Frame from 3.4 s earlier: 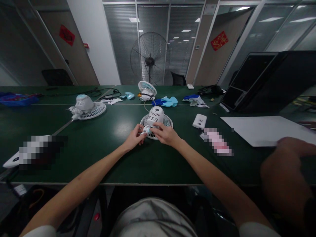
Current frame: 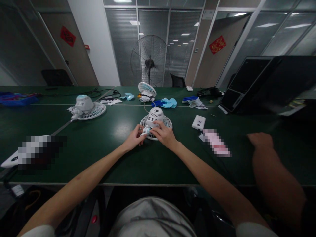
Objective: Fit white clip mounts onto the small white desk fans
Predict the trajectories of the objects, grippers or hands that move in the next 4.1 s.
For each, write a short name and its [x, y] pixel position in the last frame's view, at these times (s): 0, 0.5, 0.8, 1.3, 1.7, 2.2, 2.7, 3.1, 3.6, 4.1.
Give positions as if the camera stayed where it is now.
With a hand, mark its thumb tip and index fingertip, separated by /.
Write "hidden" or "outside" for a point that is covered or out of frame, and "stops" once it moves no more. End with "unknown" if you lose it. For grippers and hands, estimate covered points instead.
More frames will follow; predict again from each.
small white desk fan with teal knob: [156, 123] [157, 123] [157, 122] [134, 110] [126, 102] stops
small white desk fan with teal label: [88, 108] [88, 108] [88, 108] [88, 108] [88, 108] [88, 108] [89, 107] [90, 107] [88, 110] [114, 121]
left hand: [148, 135]/[144, 131] [147, 135]/[144, 131] [147, 133]/[149, 126] [129, 116]/[128, 113] [119, 112]/[112, 104] [82, 115]/[80, 110] unknown

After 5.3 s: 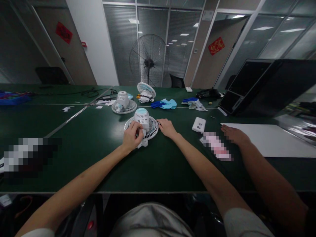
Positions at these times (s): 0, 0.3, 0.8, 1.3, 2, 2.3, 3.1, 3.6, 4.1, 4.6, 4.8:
left hand: [141, 132]/[142, 131] [144, 138]/[145, 132] [143, 147]/[143, 142] [135, 138]/[131, 132] [132, 133]/[130, 131] [133, 132]/[132, 132] [142, 139]/[138, 134] [143, 141]/[144, 136] [141, 137]/[140, 134] stops
right hand: [159, 124]/[155, 121] [161, 127]/[160, 125] [155, 132]/[151, 128] [152, 135]/[149, 131] [153, 135]/[150, 130] [148, 136]/[144, 131] [146, 134]/[140, 129] [150, 132]/[150, 136] [147, 135]/[146, 133] [147, 135]/[146, 133] [147, 137]/[145, 133]

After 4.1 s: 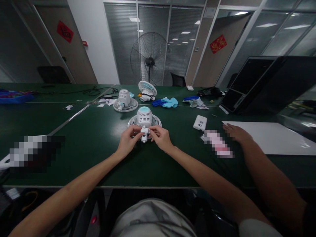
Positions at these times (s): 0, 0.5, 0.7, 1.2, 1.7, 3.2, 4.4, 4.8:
small white desk fan with teal label: [145, 122] [144, 122] [145, 121] [154, 120] stops

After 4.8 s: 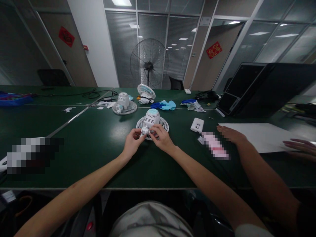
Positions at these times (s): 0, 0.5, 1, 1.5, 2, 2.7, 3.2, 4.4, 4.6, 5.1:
left hand: [146, 136]/[143, 132] [147, 136]/[144, 132] [146, 136]/[143, 131] [146, 135]/[143, 131] [146, 136]/[143, 131] [147, 136]/[143, 132] [147, 136]/[143, 132] [146, 134]/[149, 129] stops

